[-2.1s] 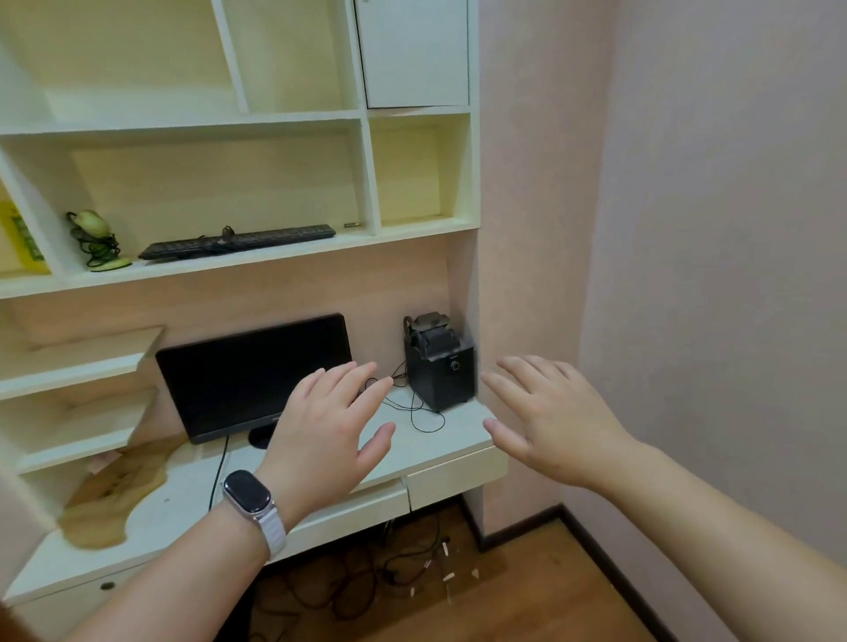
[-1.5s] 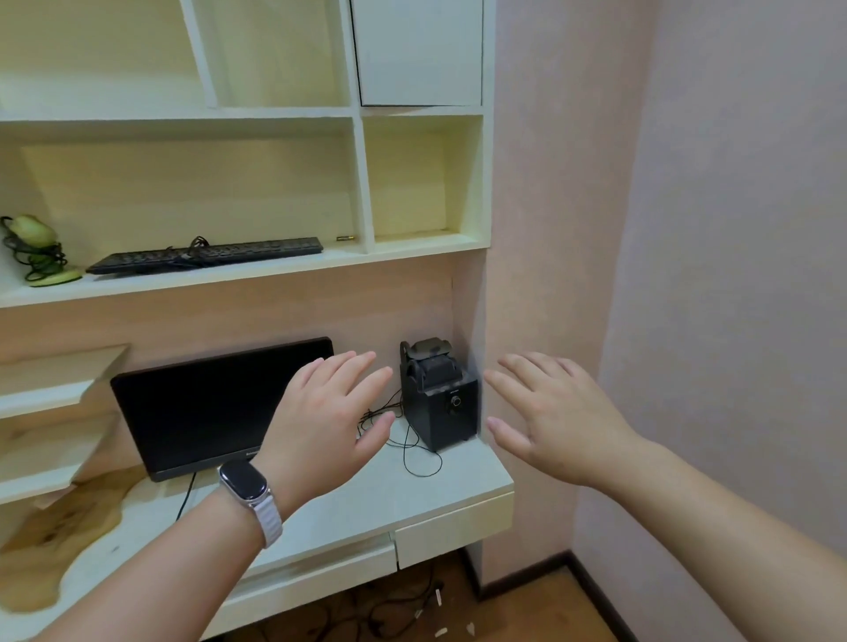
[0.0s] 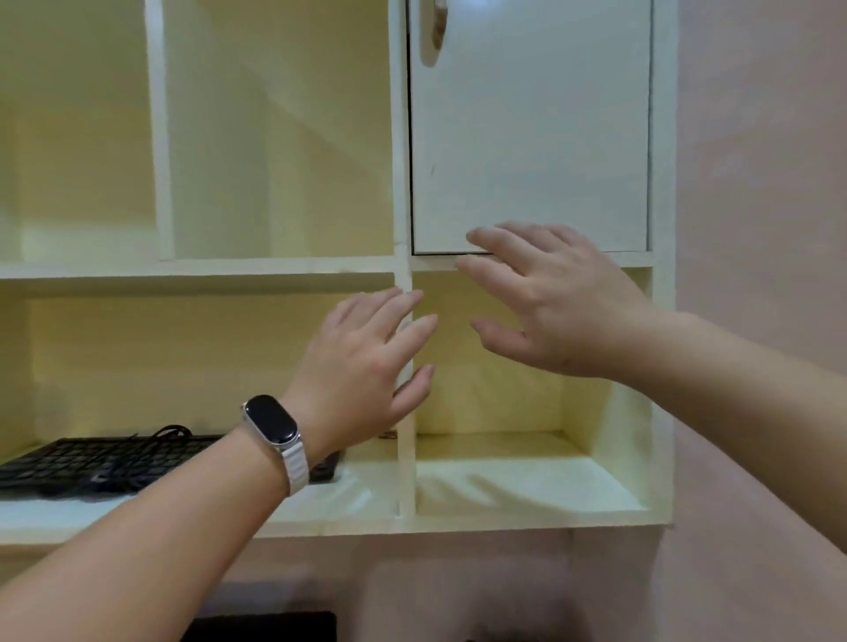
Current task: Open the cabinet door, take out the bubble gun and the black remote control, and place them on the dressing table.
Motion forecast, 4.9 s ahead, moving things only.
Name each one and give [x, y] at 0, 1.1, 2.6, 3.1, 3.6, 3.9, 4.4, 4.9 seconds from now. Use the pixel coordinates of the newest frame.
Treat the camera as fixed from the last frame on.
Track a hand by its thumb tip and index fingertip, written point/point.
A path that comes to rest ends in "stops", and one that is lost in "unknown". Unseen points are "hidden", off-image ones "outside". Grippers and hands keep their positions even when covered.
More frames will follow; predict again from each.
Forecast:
white wooden cabinet door: [532, 93] [514, 14] outside outside stops
purple and white bubble gun: hidden hidden [483, 201] [483, 201] [484, 201] [478, 201] [547, 84] [589, 118]
flat black rectangular device: hidden hidden [448, 237] hidden hidden hidden hidden [484, 226]
left hand: [426, 364]/[424, 323] [423, 336]/[448, 301] [477, 330]/[492, 306] [486, 294]/[496, 262] [483, 225]/[472, 229] [481, 224]/[473, 232] [483, 230]/[464, 226] [459, 220]/[464, 230]
right hand: [478, 320]/[474, 262] [442, 244]/[424, 212] outside [556, 220]/[567, 205] [498, 233]/[508, 210] [499, 204]/[510, 202] [559, 168]/[570, 128] [601, 222]/[625, 191]

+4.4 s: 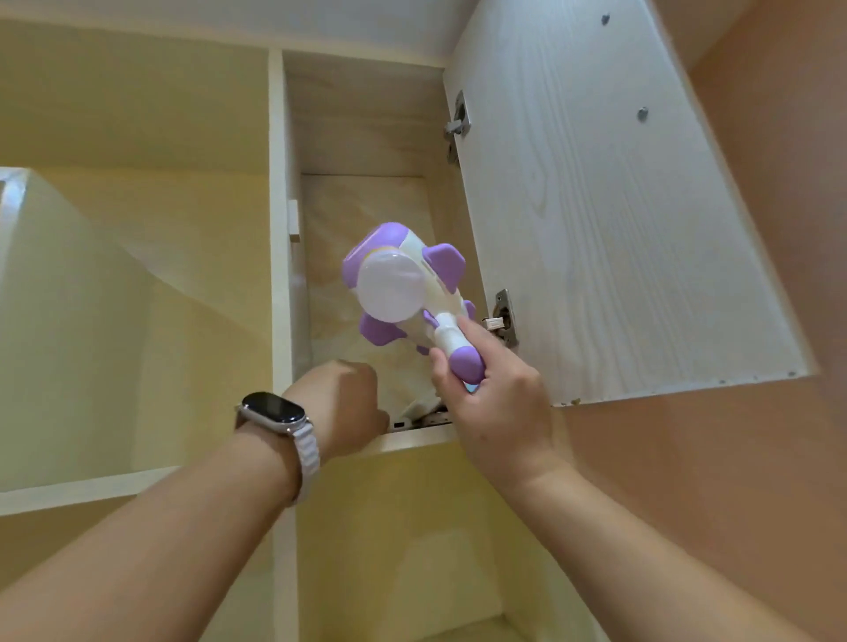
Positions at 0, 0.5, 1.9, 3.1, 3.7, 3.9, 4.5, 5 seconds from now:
purple and white bubble gun: [410, 285] [453, 311] [544, 543] hidden hidden hidden hidden hidden
flat black rectangular device: hidden [377, 402] outside hidden hidden hidden hidden hidden
left hand: [378, 403]/[357, 403] [350, 398]/[356, 409] outside unknown
right hand: [435, 352]/[440, 315] [484, 401]/[500, 366] outside unknown

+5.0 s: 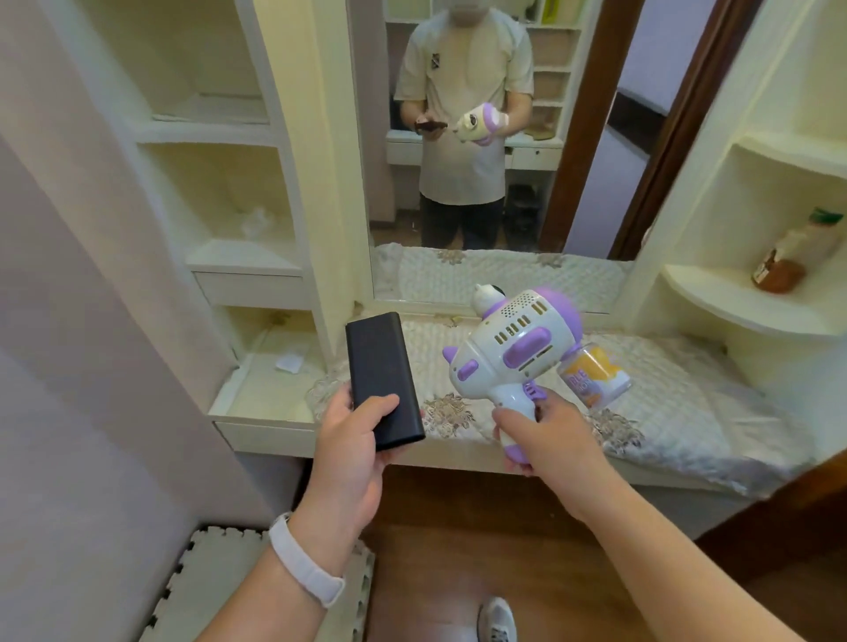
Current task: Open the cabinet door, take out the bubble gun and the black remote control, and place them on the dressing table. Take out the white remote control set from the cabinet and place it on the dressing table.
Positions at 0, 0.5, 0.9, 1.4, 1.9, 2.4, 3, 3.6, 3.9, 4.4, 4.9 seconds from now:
purple and white bubble gun: [515, 343] [509, 300] [473, 309] [433, 309] [417, 317] [416, 323] [432, 312] [432, 312] [432, 312] hidden hidden
flat black rectangular device: [384, 380] [428, 326] [400, 334] [380, 329] [384, 328] [383, 330] [383, 331] [383, 331] [383, 331] hidden hidden
left hand: [392, 397]/[380, 374] [436, 338]/[425, 322] [401, 341]/[394, 331] [381, 339]/[380, 326] [384, 338]/[383, 323] [379, 339]/[372, 331] [394, 325]/[387, 318] [402, 355]/[384, 340] [374, 404]/[341, 396] outside unknown
right hand: [495, 412]/[499, 421] [512, 343]/[510, 342] [480, 341]/[478, 344] [446, 335]/[442, 336] [434, 334]/[425, 337] [430, 340]/[430, 337] [445, 325]/[442, 321] [425, 333]/[409, 321] [403, 371]/[375, 361] outside unknown

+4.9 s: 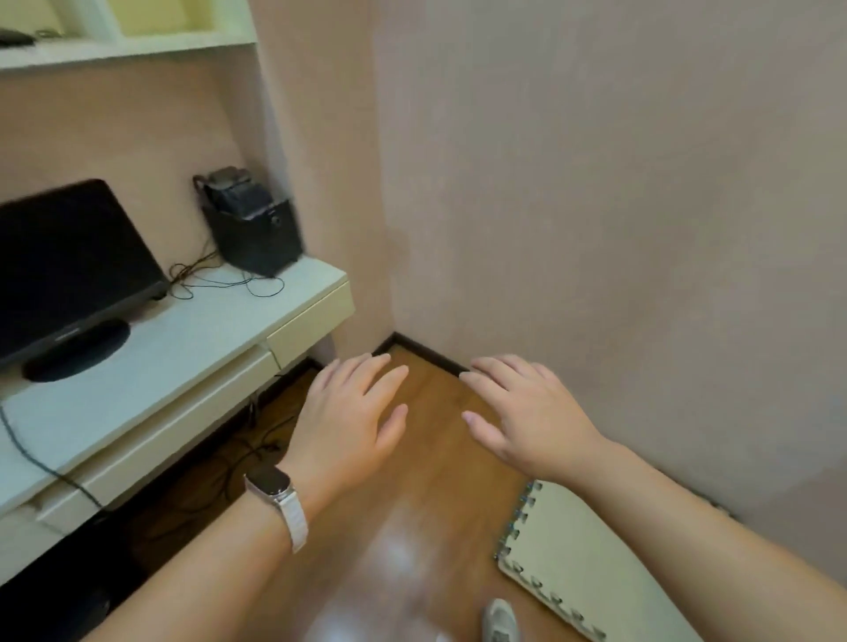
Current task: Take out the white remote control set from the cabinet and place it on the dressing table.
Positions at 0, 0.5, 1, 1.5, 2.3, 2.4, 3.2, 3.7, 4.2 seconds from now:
left hand: [399, 406]/[399, 374] [347, 307]/[339, 287] [307, 221]/[293, 208] [227, 149]/[217, 129] outside outside outside outside outside
right hand: [467, 414]/[468, 380] [396, 290]/[389, 274] [352, 206]/[341, 195] [281, 142]/[279, 132] outside outside outside outside outside

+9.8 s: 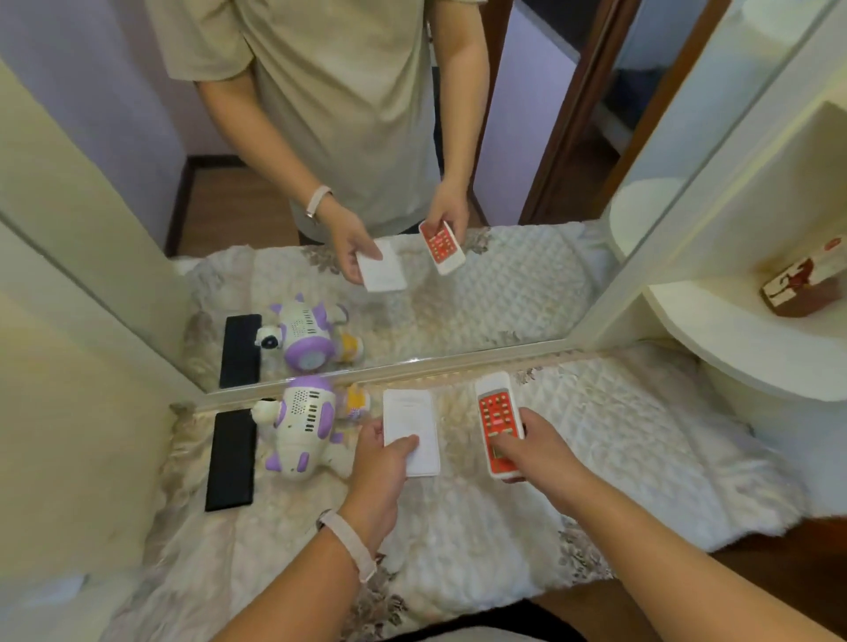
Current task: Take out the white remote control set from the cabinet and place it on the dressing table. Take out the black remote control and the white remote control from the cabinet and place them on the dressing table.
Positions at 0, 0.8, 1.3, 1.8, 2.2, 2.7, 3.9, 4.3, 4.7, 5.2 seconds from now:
white remote with red button panel: [500, 425] [446, 412] [450, 410] [450, 406] [450, 406] hidden hidden hidden hidden hidden
left hand: [414, 440]/[399, 420] [408, 428]/[393, 413] [405, 436]/[381, 418] [378, 507]/[353, 479] outside unknown
right hand: [492, 436]/[490, 425] [444, 422]/[445, 414] [464, 415]/[471, 409] [417, 475]/[402, 447] outside unknown

